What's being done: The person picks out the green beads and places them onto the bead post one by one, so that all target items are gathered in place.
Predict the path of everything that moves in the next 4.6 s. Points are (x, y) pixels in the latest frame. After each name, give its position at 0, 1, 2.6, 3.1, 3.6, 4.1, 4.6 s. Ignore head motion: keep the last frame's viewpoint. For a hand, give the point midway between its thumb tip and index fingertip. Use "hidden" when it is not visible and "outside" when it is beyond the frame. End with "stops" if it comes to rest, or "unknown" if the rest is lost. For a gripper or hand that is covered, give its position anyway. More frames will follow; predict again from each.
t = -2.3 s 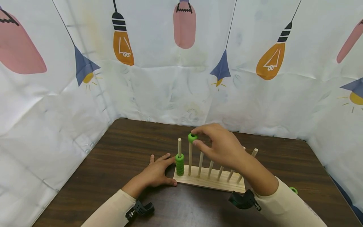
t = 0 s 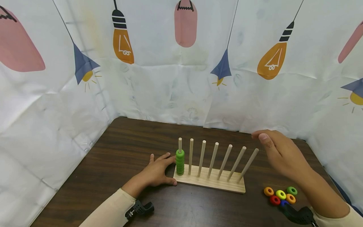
green wooden bead: (292, 190) (292, 190) hidden hidden (287, 184) (276, 171) (274, 162)
right hand: (252, 136) (278, 176) unknown

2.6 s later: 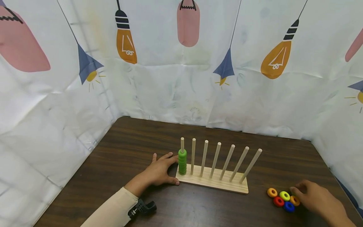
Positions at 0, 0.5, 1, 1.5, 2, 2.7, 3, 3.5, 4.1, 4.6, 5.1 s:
green wooden bead: hidden hidden (291, 185) (279, 171) (276, 163) (276, 154) (275, 152) (270, 149) (257, 147) (248, 145) (241, 143)

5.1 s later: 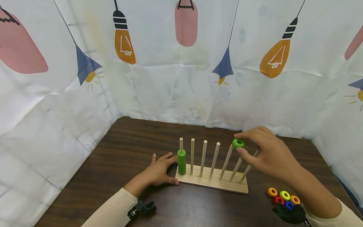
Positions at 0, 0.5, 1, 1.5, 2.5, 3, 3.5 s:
green wooden bead: (238, 144) (229, 143) (223, 142) (216, 141) (202, 137) (194, 136) (184, 135)
right hand: (232, 145) (224, 145) (216, 144) (210, 142) (195, 138) (187, 137) (177, 137)

